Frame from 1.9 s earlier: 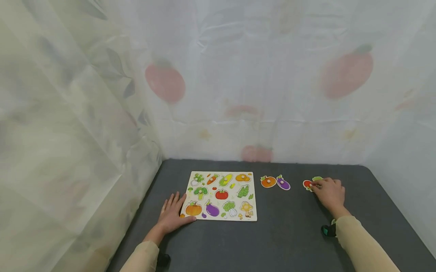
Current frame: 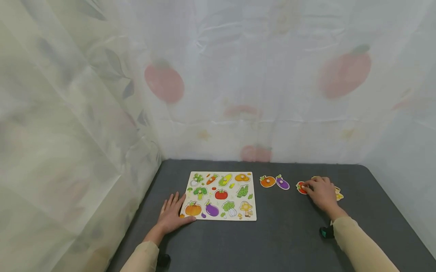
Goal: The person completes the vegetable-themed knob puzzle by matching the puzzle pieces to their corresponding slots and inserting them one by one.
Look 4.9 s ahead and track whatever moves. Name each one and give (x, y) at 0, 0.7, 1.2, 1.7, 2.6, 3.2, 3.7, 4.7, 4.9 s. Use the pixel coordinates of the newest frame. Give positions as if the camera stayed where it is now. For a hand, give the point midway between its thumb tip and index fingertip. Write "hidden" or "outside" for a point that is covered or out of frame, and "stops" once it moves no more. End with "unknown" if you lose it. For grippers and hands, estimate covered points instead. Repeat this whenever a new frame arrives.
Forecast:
red tomato puzzle piece: (302, 187) (300, 189) (300, 189) (299, 189) (300, 189) (290, 186) (264, 184) (229, 193) (225, 194)
right hand: (300, 188) (298, 190) (299, 190) (299, 189) (298, 190) (288, 186) (262, 184) (225, 193) (220, 194)

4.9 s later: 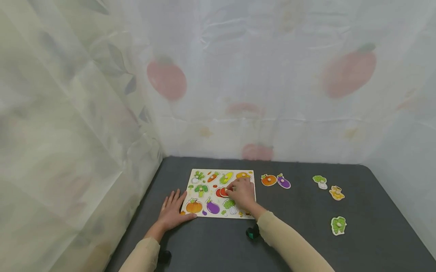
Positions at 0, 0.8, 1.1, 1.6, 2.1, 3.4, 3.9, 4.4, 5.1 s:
right hand: (221, 192) (217, 192) (217, 192) (217, 192) (217, 192) (273, 182) (327, 199) (332, 223) (333, 226)

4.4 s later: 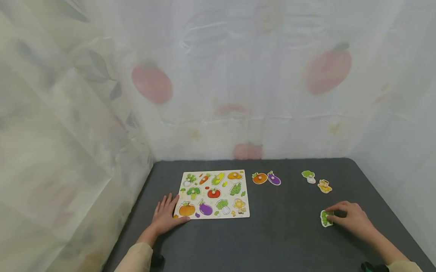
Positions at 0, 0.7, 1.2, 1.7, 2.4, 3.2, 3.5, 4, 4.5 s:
green pea pod puzzle piece: (327, 218) (327, 217) (327, 218) (326, 217) (320, 211) stops

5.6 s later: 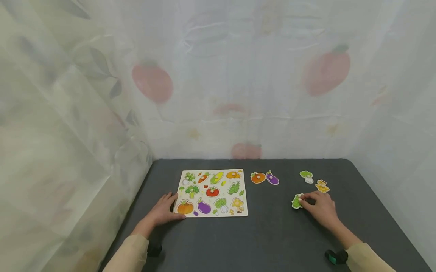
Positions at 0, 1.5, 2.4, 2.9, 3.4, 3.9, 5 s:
green pea pod puzzle piece: (298, 201) (235, 188) stops
right hand: (296, 202) (233, 186) (230, 188) (230, 188) (230, 188) (230, 188) (246, 180)

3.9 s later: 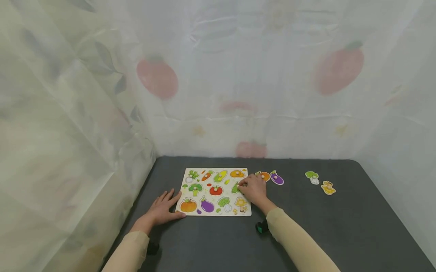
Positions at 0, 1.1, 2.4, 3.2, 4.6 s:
right hand: (234, 188) (250, 180) (260, 177) stops

